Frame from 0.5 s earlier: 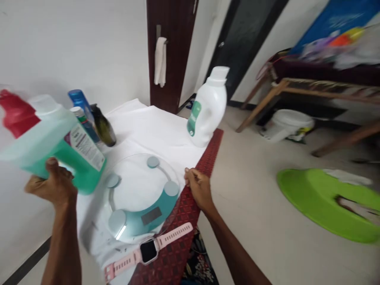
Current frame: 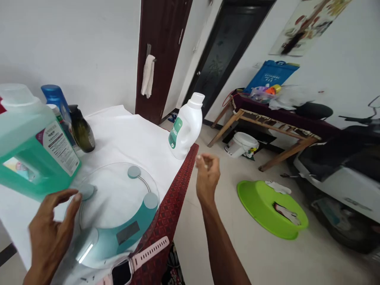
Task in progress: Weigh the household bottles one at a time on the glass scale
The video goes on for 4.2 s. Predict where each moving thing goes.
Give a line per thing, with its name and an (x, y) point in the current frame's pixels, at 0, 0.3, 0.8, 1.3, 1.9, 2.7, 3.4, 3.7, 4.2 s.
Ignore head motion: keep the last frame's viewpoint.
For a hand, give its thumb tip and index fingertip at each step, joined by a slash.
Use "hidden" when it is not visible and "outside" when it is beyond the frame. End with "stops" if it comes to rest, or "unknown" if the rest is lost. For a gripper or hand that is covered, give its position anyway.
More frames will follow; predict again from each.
white detergent jug with green label: (186, 127) (187, 129) (182, 134) (159, 143) (122, 169) (123, 173) (110, 119) (107, 117) (100, 114)
left hand: (77, 197)/(75, 193) (76, 185)/(83, 182) (70, 186)/(83, 184) (67, 189)/(81, 189) (69, 192)/(82, 190) (73, 194)/(82, 188) (77, 191)/(84, 186) stops
right hand: (194, 156)/(197, 158) (186, 129)/(192, 135) (176, 136)/(183, 148) (144, 161)/(162, 184) (99, 195)/(123, 214) (119, 196)/(124, 205) (103, 106)/(123, 127) (113, 101)/(111, 116) (107, 110)/(109, 121)

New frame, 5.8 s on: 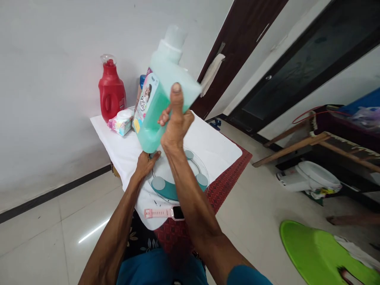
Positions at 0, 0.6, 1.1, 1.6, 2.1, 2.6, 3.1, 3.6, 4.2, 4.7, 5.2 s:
translucent jug of green detergent: (161, 95) (198, 138) (201, 138) (200, 135) (249, 123) (259, 135) (255, 131) stops
white detergent jug with green label: (177, 96) (177, 96) (177, 96) (177, 96) (177, 96) (177, 96) (177, 96) (176, 101) (202, 100) (199, 133) (196, 140)
right hand: (177, 83)/(167, 114) (226, 135)/(212, 158) (237, 151)/(214, 159) (210, 143)/(206, 160) (269, 125)/(260, 151) (276, 127)/(266, 143) (251, 124)/(266, 127) (176, 95)/(181, 104) (209, 96)/(211, 112) (216, 131)/(221, 150) (216, 140)/(210, 157)

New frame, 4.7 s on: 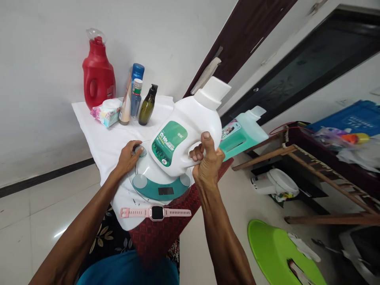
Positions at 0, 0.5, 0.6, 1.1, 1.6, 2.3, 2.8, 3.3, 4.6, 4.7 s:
white detergent jug with green label: (187, 131) (183, 137) (183, 137) (186, 135) (217, 109) (217, 115) (220, 112) stops
dark olive pump bottle: (148, 106) (148, 106) (148, 106) (148, 106) (148, 106) (148, 106) (148, 106) hidden (182, 149) (182, 149)
left hand: (143, 148)/(143, 144) (143, 148)/(143, 144) (143, 148)/(143, 144) (145, 146)/(142, 143) (148, 145)/(142, 143) (149, 144)/(142, 142) (146, 147)/(143, 143) (145, 148)/(144, 143) (147, 144)/(140, 139) (154, 145)/(144, 134)
right hand: (204, 130)/(206, 150) (202, 139)/(194, 157) (211, 145)/(202, 153) (195, 131)/(198, 151) (220, 103)/(218, 113) (220, 108)/(219, 114) (181, 114)/(194, 107) unknown

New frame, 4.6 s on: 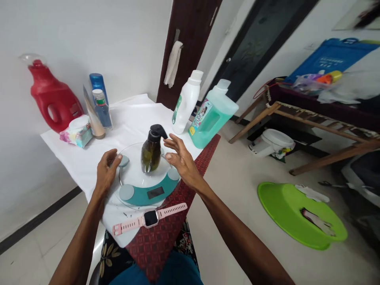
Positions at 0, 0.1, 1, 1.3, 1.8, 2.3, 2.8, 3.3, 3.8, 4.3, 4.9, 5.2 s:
dark olive pump bottle: (151, 151) (151, 151) (191, 120) (193, 123) stops
beige squeeze tube: (93, 115) (93, 115) (93, 115) (93, 115) (93, 115) (98, 109) (105, 100) (151, 138) (147, 138) (158, 97) (174, 105) (172, 106)
left hand: (122, 156)/(117, 151) (126, 156)/(117, 147) (199, 131)/(185, 119) (200, 133)/(189, 121) (173, 133)/(161, 115) unknown
right hand: (164, 154)/(163, 141) (183, 153)/(178, 153) (190, 162)/(189, 175) (190, 162)/(188, 175) (188, 164)/(191, 178) (186, 164)/(191, 178) (186, 164)/(191, 177) (187, 164)/(191, 176) (188, 163)/(193, 176) (191, 162)/(191, 176) (191, 165)/(190, 178) (188, 166)/(188, 177)

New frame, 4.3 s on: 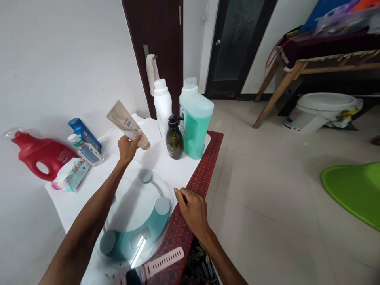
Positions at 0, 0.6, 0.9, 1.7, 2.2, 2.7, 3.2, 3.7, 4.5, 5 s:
beige squeeze tube: (128, 124) (153, 123) stops
colourful wet wipes pack: (71, 174) (71, 174) (71, 174) (63, 187) (113, 212) (120, 216) (125, 195) (149, 149) (152, 153) (152, 153)
small clear bottle with white cap: (85, 150) (85, 150) (85, 150) (85, 150) (85, 150) (85, 150) (85, 150) (85, 150) (88, 152) (80, 160)
left hand: (140, 135)/(137, 138) (158, 137)/(149, 133) (113, 159)/(100, 150) (69, 189)/(56, 195) (115, 220)/(102, 210) (96, 229)/(73, 194) (128, 201)/(113, 187) (147, 153)/(143, 141) (96, 150)/(82, 151) (95, 162)/(86, 160)
right hand: (176, 189)/(182, 206) (176, 193)/(183, 208) (172, 196)/(182, 206) (171, 192)/(183, 208) (173, 193)/(183, 208) (173, 192)/(184, 207) (176, 189)/(187, 206) (179, 188)/(188, 205) (173, 191)/(182, 207) (175, 190)/(182, 206)

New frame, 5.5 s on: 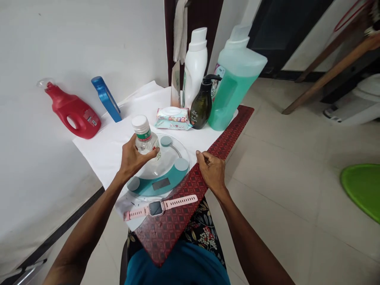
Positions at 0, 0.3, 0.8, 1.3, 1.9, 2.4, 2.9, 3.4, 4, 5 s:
small clear bottle with white cap: (147, 143) (148, 143) (147, 140) (139, 91) (162, 90) stops
blue plastic bottle: (106, 99) (106, 99) (106, 99) (106, 99) (106, 99) (107, 99) (107, 105) (136, 139) (141, 140) (206, 111)
left hand: (159, 149)/(148, 140) (150, 152)/(135, 131) (157, 159)/(141, 143) (149, 102)/(140, 101) (162, 99)/(152, 91) (115, 104)/(105, 103) (108, 113)/(103, 113) (137, 153)/(129, 151) (145, 161)/(124, 141) (203, 116)/(194, 107)
right hand: (197, 152)/(205, 166) (197, 152)/(204, 166) (198, 152)/(204, 166) (201, 150)/(207, 165) (201, 151)/(204, 166) (196, 150)/(201, 166) (196, 151)/(202, 166) (196, 151)/(203, 166) (198, 151)/(204, 165) (204, 148)/(208, 164)

